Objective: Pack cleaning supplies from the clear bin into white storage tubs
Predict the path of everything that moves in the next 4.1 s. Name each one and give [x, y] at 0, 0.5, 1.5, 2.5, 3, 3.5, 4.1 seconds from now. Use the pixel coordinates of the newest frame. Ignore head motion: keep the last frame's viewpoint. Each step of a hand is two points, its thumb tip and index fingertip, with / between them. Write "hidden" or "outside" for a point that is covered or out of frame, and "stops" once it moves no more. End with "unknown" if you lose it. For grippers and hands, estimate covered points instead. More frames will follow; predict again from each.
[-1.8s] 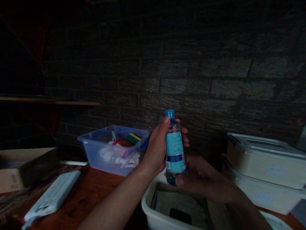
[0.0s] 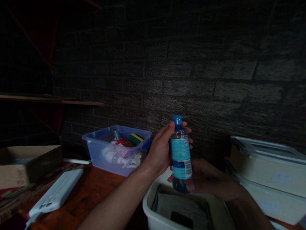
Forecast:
small bottle with blue cap and label: [181, 155] [179, 155] [175, 152] [175, 154] [175, 153] [176, 150] [175, 147]
left hand: [175, 122]/[186, 123] [182, 125]/[185, 125] [184, 126]/[180, 123] [182, 127]/[179, 126] [183, 129]/[179, 126] [182, 124]/[181, 126] [174, 121]/[177, 123]
right hand: [188, 191]/[173, 176] [184, 189]/[174, 171] [178, 182]/[172, 171] [179, 184]/[173, 178] [180, 184]/[169, 173] [175, 180]/[171, 163] [178, 178]/[171, 166]

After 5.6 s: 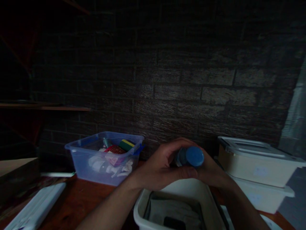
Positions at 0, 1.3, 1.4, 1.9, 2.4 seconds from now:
small bottle with blue cap and label: [187, 157] [197, 163] [193, 156] [184, 142] [180, 143]
left hand: [200, 175]/[205, 152] [206, 182]/[211, 152] [201, 174]/[204, 143] [188, 144]/[189, 135] [177, 132]/[185, 137]
right hand: [182, 174]/[179, 157] [188, 165]/[186, 145] [185, 164]/[184, 146] [180, 161]/[175, 154] [190, 146]/[175, 159]

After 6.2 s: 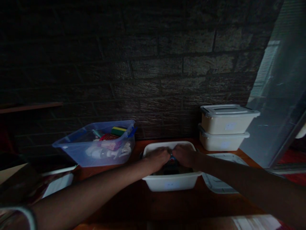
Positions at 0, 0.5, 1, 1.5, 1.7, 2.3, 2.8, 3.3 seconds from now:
right hand: [178, 157]/[177, 157] [177, 158]/[177, 156] [175, 161]/[177, 155] [170, 128]/[170, 132] [174, 125]/[172, 129] [172, 132]/[168, 133] [171, 134]/[168, 136] [172, 135]/[169, 138]

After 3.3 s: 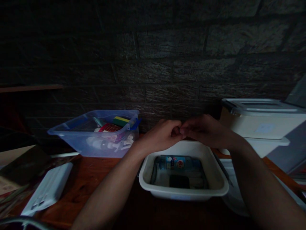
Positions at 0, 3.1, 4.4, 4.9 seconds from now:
white storage tub: [182, 175] [182, 175] [180, 188] [179, 187]
gray tub lid with handle: [241, 188] [283, 159] [181, 162] [180, 163]
left hand: [184, 135]/[182, 137] [190, 139]/[186, 114] [150, 154]/[156, 147] [147, 156]/[145, 150]
right hand: [186, 134]/[181, 137] outside [208, 150]/[202, 142] [217, 155]/[212, 148]

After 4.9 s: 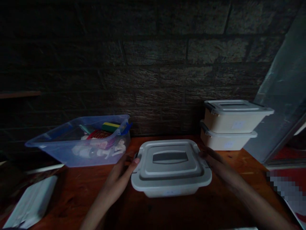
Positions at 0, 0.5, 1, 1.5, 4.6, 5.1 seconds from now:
left hand: [139, 159]/[137, 154] [143, 162]/[145, 159] [146, 162]/[146, 159] [146, 164]/[147, 162] unknown

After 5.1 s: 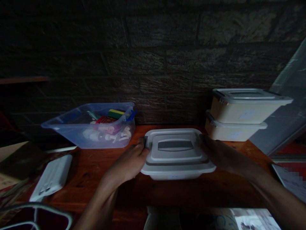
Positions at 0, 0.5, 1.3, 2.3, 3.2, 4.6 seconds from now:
white storage tub: [176, 168] [176, 168] [220, 174] [242, 165] [246, 161] [246, 162]
gray tub lid with handle: [175, 149] [176, 148] [219, 152] [244, 144] [246, 142] [246, 142]
left hand: [150, 148]/[151, 152] [150, 147]/[151, 150] [194, 151]/[192, 148] [226, 142]/[221, 143] [230, 138]/[223, 139] [225, 91]/[221, 95]
right hand: [202, 145]/[200, 144] [201, 142]/[199, 143] [254, 149]/[245, 147] [278, 141]/[267, 140] [279, 140]/[271, 139] [271, 89]/[269, 93]

